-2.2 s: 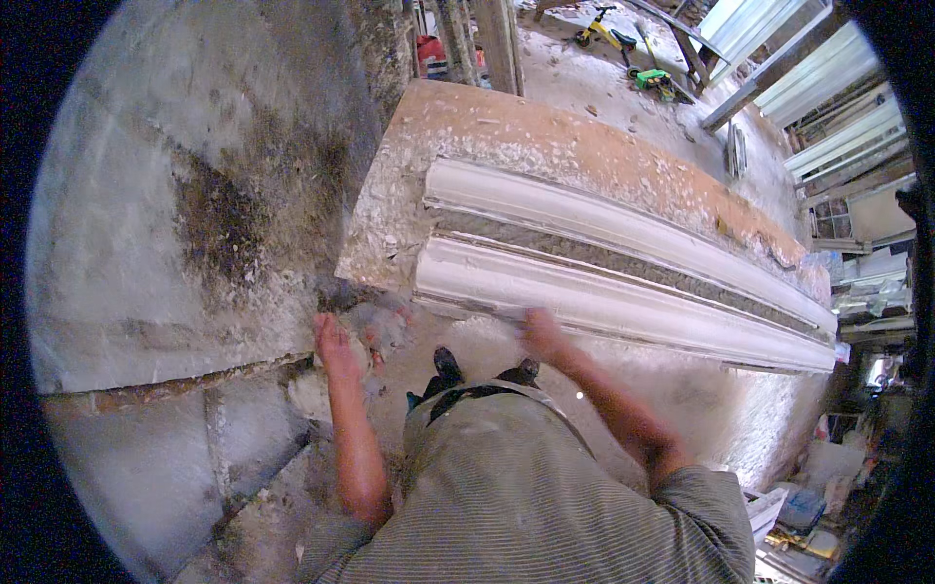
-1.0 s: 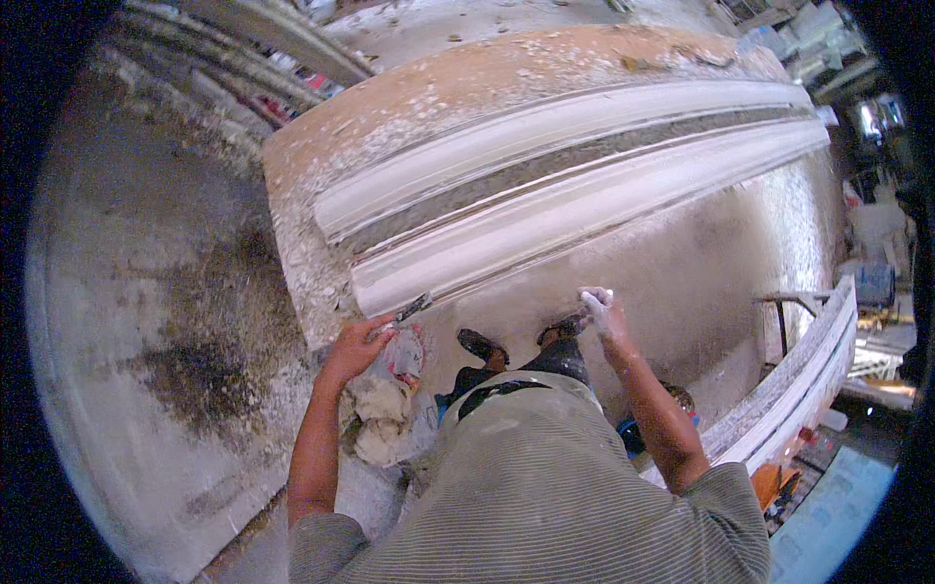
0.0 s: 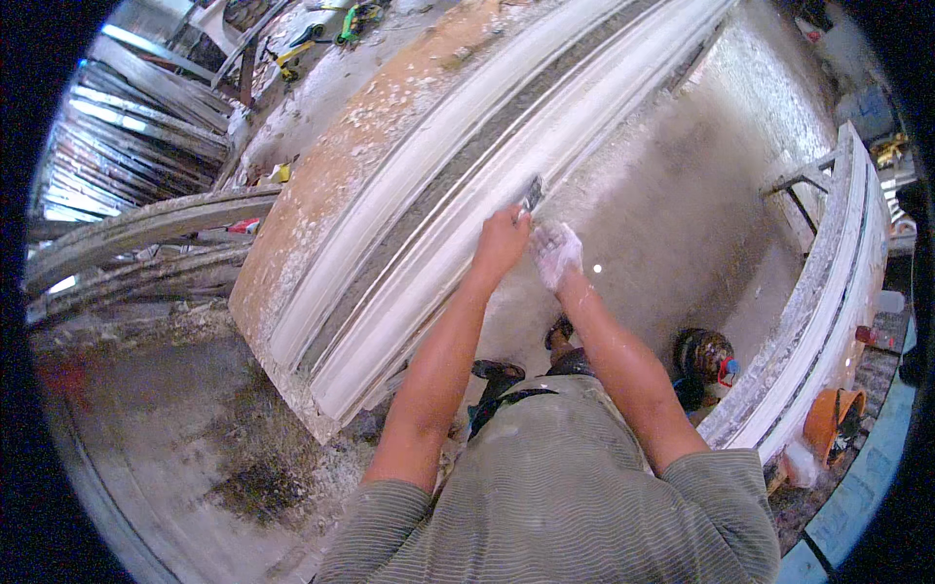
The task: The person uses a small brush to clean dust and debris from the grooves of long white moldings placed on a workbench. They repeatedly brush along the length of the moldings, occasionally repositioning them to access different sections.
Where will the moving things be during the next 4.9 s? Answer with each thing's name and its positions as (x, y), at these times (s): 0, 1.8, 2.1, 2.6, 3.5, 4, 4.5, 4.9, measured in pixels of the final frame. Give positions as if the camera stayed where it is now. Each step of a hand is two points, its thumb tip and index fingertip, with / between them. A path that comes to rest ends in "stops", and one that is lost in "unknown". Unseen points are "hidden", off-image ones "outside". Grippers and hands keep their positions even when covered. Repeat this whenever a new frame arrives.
small brush-like metal scraper: (527, 200) (578, 154) (546, 212) (665, 63) (664, 52) (696, 18) outside (715, 7)
left hand: (523, 222)/(514, 217) (575, 165)/(575, 150) (537, 234)/(544, 205) (659, 70)/(655, 66) (673, 57)/(659, 63) (699, 25)/(693, 29) (724, 4)/(717, 8) (719, 9)/(712, 13)
right hand: (561, 224)/(543, 223) (738, 225)/(729, 224) (723, 192)/(716, 196) (715, 147)/(707, 152) (705, 57)/(697, 53) (718, 41)/(707, 35) (736, 34)/(725, 31) (794, 103)/(785, 103)

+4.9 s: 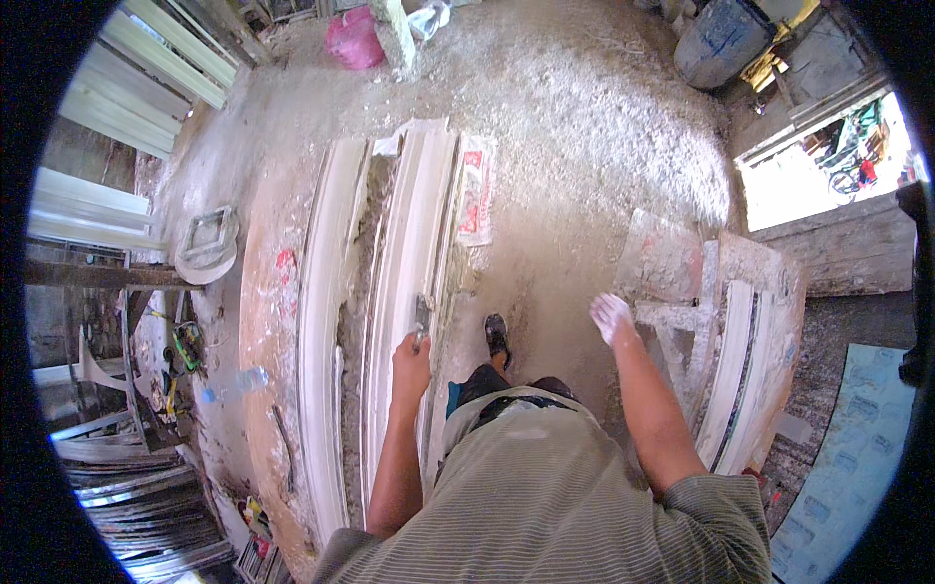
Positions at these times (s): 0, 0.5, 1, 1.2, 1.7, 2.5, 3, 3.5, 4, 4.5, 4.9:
small brush-like metal scraper: (421, 320) (442, 207) (448, 144) (396, 121) (408, 163) (455, 154) (449, 223) (416, 382) (413, 393) (408, 561) outside
left hand: (426, 338)/(423, 340) (444, 220)/(437, 226) (458, 155)/(456, 164) (406, 122)/(397, 126) (414, 176)/(401, 177) (538, 342)/(528, 353) (553, 303)/(558, 302) (555, 339)/(557, 334) (553, 386)/(554, 375) (529, 480)/(533, 473) (512, 534)/(515, 533)
right hand: (613, 297)/(600, 296) (661, 343)/(651, 335) (618, 184)/(608, 190) (591, 140)/(585, 149) (470, 109)/(463, 121) (461, 130)/(449, 137) (460, 200)/(448, 215) (425, 363)/(414, 369) (410, 377)/(408, 389) (408, 552)/(403, 553) outside

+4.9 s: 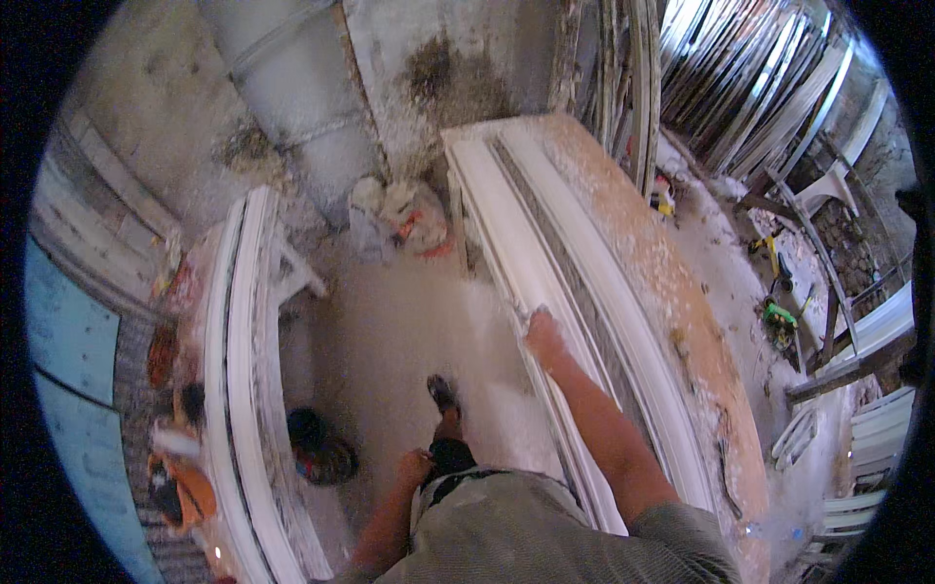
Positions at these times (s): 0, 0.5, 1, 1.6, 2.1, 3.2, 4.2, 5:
small brush-like metal scraper: (522, 314) (490, 227) (466, 175) (531, 165) (472, 147) (453, 141) (479, 153) (487, 169)
left hand: (433, 460)/(427, 455) (369, 355)/(370, 355) (317, 299)/(328, 304) (351, 264)/(353, 276) (379, 209)/(382, 216) (369, 235)/(371, 243) (369, 235)/(369, 243) (365, 244)/(368, 254)
right hand: (528, 333)/(534, 325) (489, 242)/(496, 236) (470, 179)/(476, 178) (525, 166)/(529, 169) (476, 150)/(479, 153) (467, 139)/(468, 140) (489, 157)/(491, 158) (501, 177)/(503, 178)

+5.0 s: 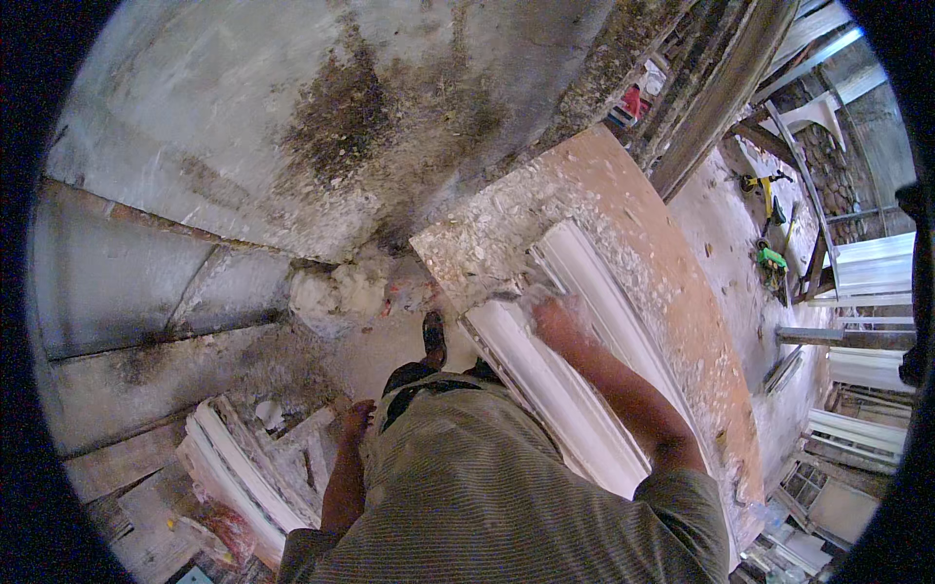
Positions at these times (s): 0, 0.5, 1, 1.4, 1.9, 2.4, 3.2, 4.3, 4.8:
small brush-like metal scraper: (516, 298) (530, 287) (580, 316) (552, 338) (523, 298) (531, 306) (527, 245) (541, 275) (530, 240)
left hand: (366, 399)/(373, 400) (407, 308)/(407, 305) (502, 296)/(495, 281) (497, 290)/(496, 284) (482, 290)/(482, 276) (475, 276)/(470, 265) (464, 229)/(451, 199) (415, 249)/(422, 244) (506, 232)/(513, 226)
right hand: (548, 321)/(548, 316) (548, 309)/(549, 300) (576, 320)/(582, 314) (560, 360)/(562, 353) (531, 319)/(533, 314) (530, 317)/(534, 305) (529, 261)/(534, 263) (537, 291)/(545, 283) (551, 370)/(569, 362)

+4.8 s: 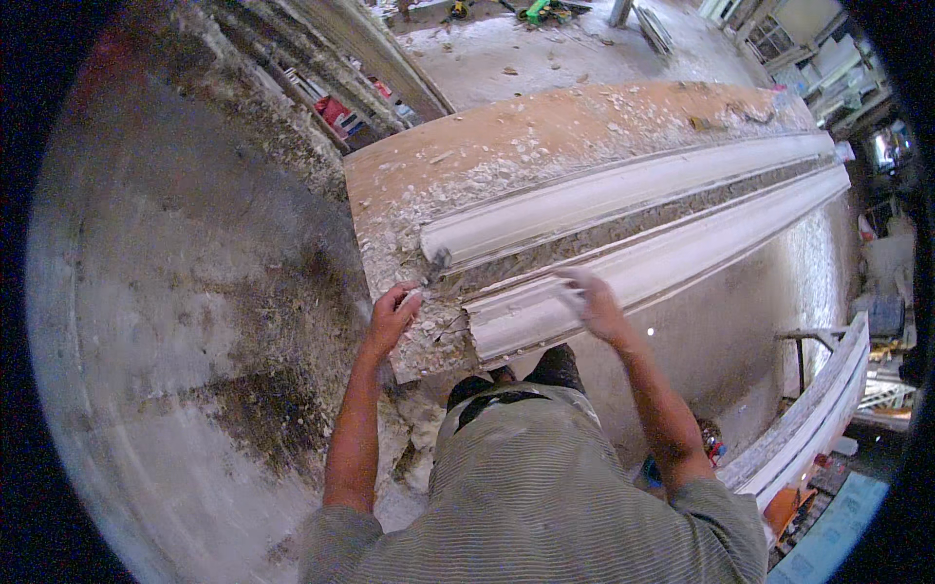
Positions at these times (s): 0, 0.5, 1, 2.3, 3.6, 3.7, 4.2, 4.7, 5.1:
small brush-like metal scraper: (430, 274) (565, 224) (533, 234) (743, 161) (809, 150) (809, 151) (813, 150) (822, 152) (842, 158)
left hand: (414, 297)/(412, 285) (553, 237)/(544, 235) (532, 244)/(518, 238) (744, 164)/(733, 162) (808, 151)/(801, 150) (811, 154)/(804, 153) (816, 153)/(810, 152) (823, 155)/(818, 155) (845, 169)/(838, 161)
right hand: (559, 296)/(559, 275) (662, 383)/(665, 380) (611, 481)/(610, 481) (661, 448)/(665, 445) (794, 349)/(796, 345) (800, 336)/(799, 335) (821, 298)/(819, 300) (833, 259)/(831, 261) (846, 184)/(840, 184)

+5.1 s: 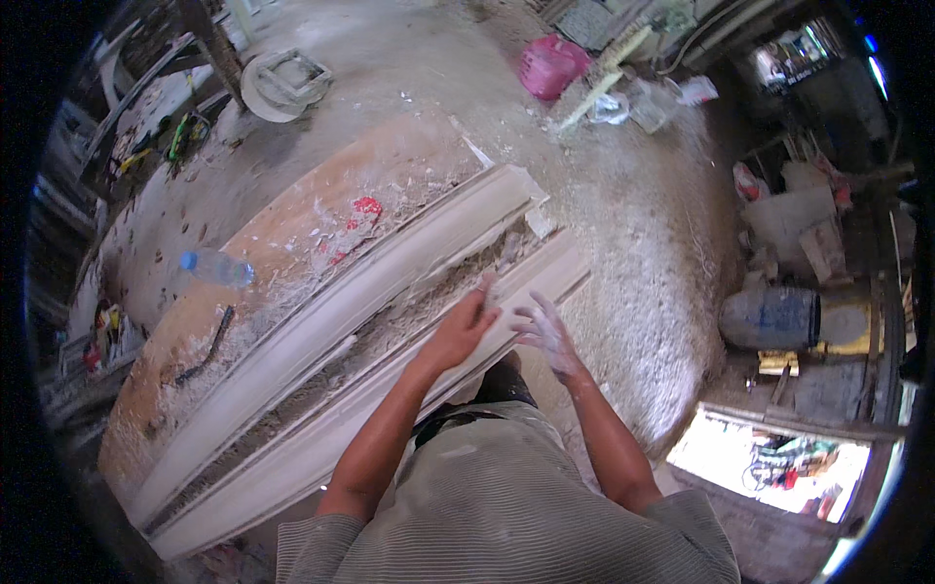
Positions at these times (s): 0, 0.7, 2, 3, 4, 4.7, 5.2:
small brush-like metal scraper: (500, 266) (516, 208) (418, 279) (431, 270) (436, 253) (542, 199) (517, 216)
left hand: (492, 312)/(482, 281) (411, 327)/(387, 325) (419, 328)/(400, 324) (422, 326)/(404, 322) (426, 327)/(414, 326) stops
right hand: (535, 316)/(526, 310) (531, 207)/(520, 204) (439, 271)/(438, 267) (455, 262)/(453, 256) (448, 254)/(441, 251) (558, 199)/(546, 193) (539, 206)/(523, 210)

